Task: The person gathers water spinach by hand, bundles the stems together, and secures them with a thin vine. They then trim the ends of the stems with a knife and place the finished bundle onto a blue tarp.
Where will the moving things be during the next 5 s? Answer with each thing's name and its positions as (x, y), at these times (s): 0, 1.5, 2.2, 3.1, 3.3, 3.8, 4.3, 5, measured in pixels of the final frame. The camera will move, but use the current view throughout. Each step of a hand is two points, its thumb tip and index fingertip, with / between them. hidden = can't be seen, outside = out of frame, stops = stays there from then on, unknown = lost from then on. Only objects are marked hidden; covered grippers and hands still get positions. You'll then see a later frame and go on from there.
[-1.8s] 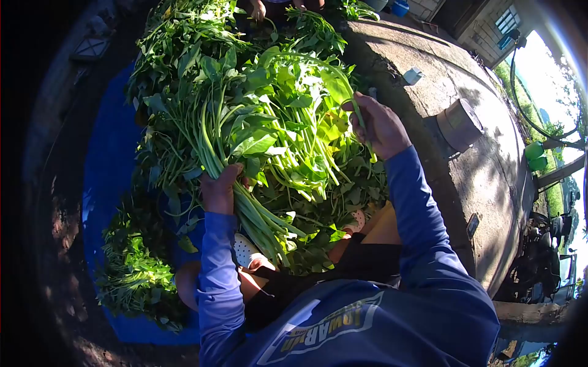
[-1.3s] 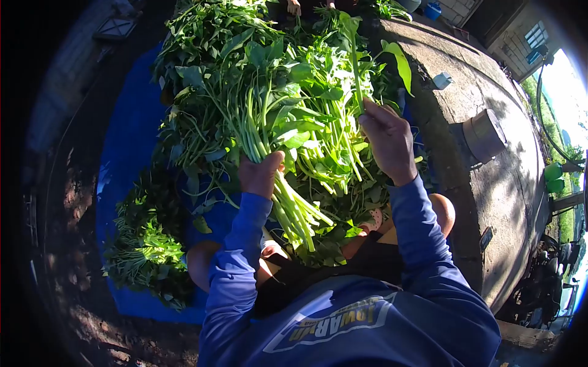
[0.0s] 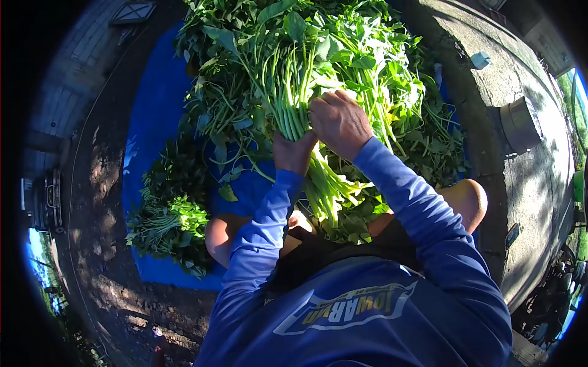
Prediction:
bunch of water spinach: (294, 115) (259, 106) (263, 106) (291, 120) (291, 123) (269, 117) (275, 111) (253, 113)
left hand: (314, 128)/(300, 121) (275, 111)/(273, 110) (281, 116)/(277, 113) (308, 128)/(311, 126) (304, 127)/(301, 119) (288, 127)/(292, 120) (290, 118)/(292, 117) (270, 114)/(269, 112)
right hand: (316, 118)/(319, 113) (353, 158)/(353, 143) (381, 95)/(384, 92) (324, 150)/(326, 138) (320, 151)/(320, 141) (360, 152)/(356, 151) (379, 163)/(376, 165) (343, 204)/(344, 196)

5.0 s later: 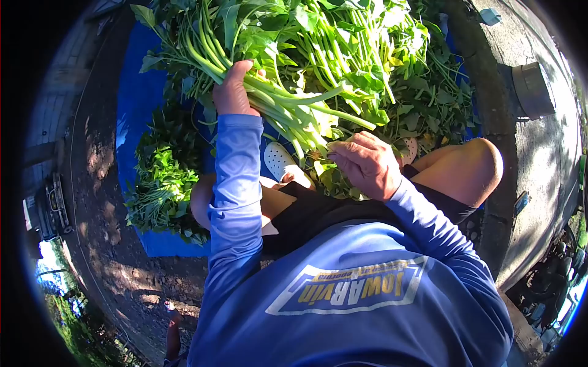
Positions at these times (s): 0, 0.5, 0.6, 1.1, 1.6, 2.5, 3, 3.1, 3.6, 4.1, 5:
bunch of water spinach: (225, 64) (232, 55) (234, 60) (234, 59) (255, 61) (248, 58) (256, 59) (260, 62) (260, 73) (250, 61) (268, 60)
single water spinach stem: hidden hidden (378, 48) outside (274, 37) hidden hidden hidden hidden hidden hidden
single water spinach stem: hidden hidden hidden hidden hidden (392, 16) outside outside hidden hidden hidden
left hand: (245, 62)/(244, 61) (256, 58)/(253, 59) (260, 62)/(259, 62) (259, 63)/(257, 60) (281, 66)/(277, 65) (278, 64)/(267, 57) (285, 62)/(265, 53) (289, 64)/(276, 61) (288, 82)/(286, 79) (278, 69)/(269, 58) (292, 66)/(285, 60)
right hand: (335, 158)/(336, 149) (377, 52)/(380, 47) (373, 54)/(376, 47) outside (312, 79)/(312, 67) (392, 23)/(392, 21) outside (341, 29)/(339, 11) (290, 110)/(286, 96) (378, 55)/(380, 50) (318, 89)/(321, 77)

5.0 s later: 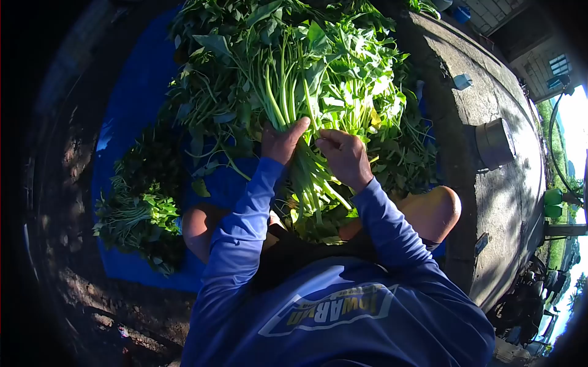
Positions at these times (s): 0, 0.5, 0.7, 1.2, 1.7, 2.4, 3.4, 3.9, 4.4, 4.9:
bunch of water spinach: (285, 110) (280, 119) (260, 107) (256, 97) (242, 94) (246, 97) (260, 100) (284, 119) (277, 118) (264, 111)
single water spinach stem: hidden hidden hidden hidden hidden (367, 115) (396, 42) (302, 102) hidden hidden
left hand: (305, 120)/(298, 113) (297, 124)/(290, 118) (281, 112)/(274, 105) (275, 103)/(275, 86) (257, 96)/(257, 89) (261, 100)/(261, 96) (285, 113)/(273, 101) (298, 125)/(300, 126) (290, 129)/(292, 130) (280, 116)/(284, 109)
right hand: (321, 143)/(324, 134) (300, 158)/(296, 151) (323, 133)/(306, 129) (328, 170)/(318, 153) (341, 200)/(342, 198) (363, 122)/(365, 121) (402, 80)/(409, 81) (309, 135)/(310, 133) (294, 146)/(292, 142) (374, 136)/(368, 129)

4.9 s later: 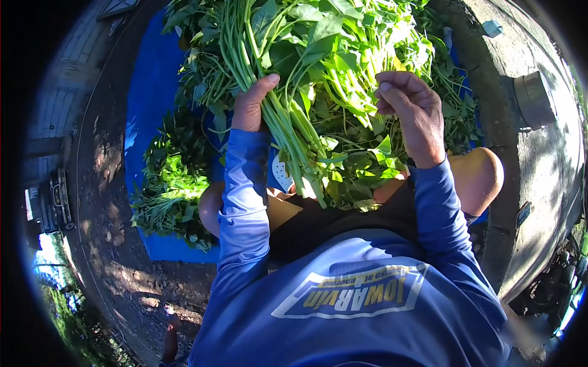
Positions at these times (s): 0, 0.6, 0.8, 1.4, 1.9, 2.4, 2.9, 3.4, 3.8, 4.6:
bunch of water spinach: (255, 78) (230, 74) (221, 77) (231, 66) (228, 71) (228, 73) (233, 69) (264, 74) (285, 95) (239, 80)
single water spinach stem: hidden hidden hidden (375, 66) (395, 42) (421, 39) (415, 8) outside (293, 74) hidden
left hand: (274, 79)/(279, 71) (238, 64)/(246, 70) (222, 68)/(233, 76) (243, 69)/(250, 74) (243, 72)/(251, 69) (245, 73)/(241, 64) (251, 72)/(258, 71) (289, 79)/(283, 70) (303, 94)/(309, 96) (262, 83)/(264, 85)
right hand: (385, 85)/(379, 78) (363, 184)/(359, 181) (376, 202)/(374, 191) (371, 72)/(378, 69) (400, 26)/(390, 27) (430, 33)/(435, 24) (445, 30)/(433, 32) (430, 22)/(432, 12) (327, 112)/(328, 103) (422, 72)/(419, 69)

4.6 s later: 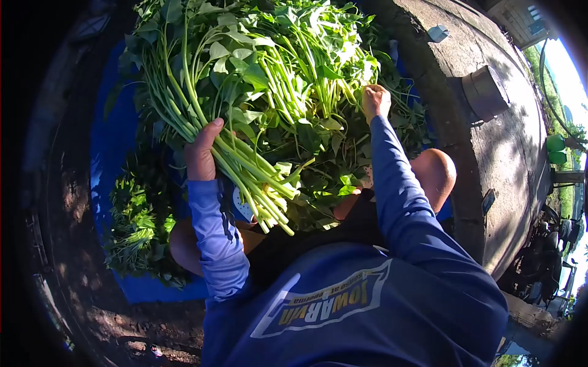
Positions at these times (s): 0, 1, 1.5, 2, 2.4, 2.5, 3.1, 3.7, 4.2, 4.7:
bunch of water spinach: (195, 119) (231, 123) (243, 129) (185, 125) (145, 104) (153, 100) (201, 68) (308, 6) (431, 141) (331, 202)
single water spinach stem: (363, 90) (346, 19) hidden hidden hidden hidden hidden hidden hidden hidden
left hand: (215, 120)/(218, 122) (254, 128)/(244, 121) (261, 131)/(260, 127) (199, 128)/(206, 126) (156, 103)/(173, 97) (169, 99)/(182, 95) (204, 75)/(221, 77) (278, 40)/(273, 2) (373, 139)/(401, 117) (309, 209)/(304, 192)
right hand: (367, 90)/(363, 87) (366, 76)/(367, 54) (275, 145)/(272, 130) (333, 140)/(326, 132) (329, 224)/(313, 212) (314, 230)/(303, 218) (334, 232)/(335, 225) (356, 226)/(342, 217) (441, 206)/(439, 178) (322, 206)/(324, 193)

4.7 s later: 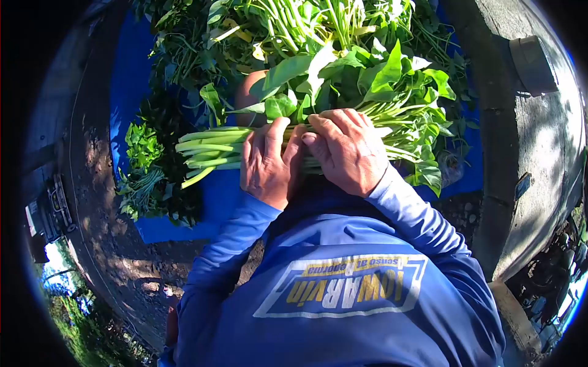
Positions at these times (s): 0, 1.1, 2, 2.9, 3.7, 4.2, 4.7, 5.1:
bunch of water spinach: (326, 138) (330, 165) (326, 159) (336, 150) (364, 145) (368, 163) (358, 174) (346, 162)
left hand: (300, 144)/(292, 122) (301, 162)/(259, 129) (272, 130)/(263, 122) (281, 124)/(273, 114) (277, 97)/(297, 99) (340, 151)/(330, 151) (328, 171)/(332, 165) (339, 162)/(336, 158)
right hand: (311, 141)/(316, 124) (363, 188)/(369, 169) (318, 171)/(321, 149) (323, 169)/(327, 154) (338, 170)/(344, 161) (364, 200)/(355, 175) (362, 204)/(363, 197) (350, 207)/(334, 189)

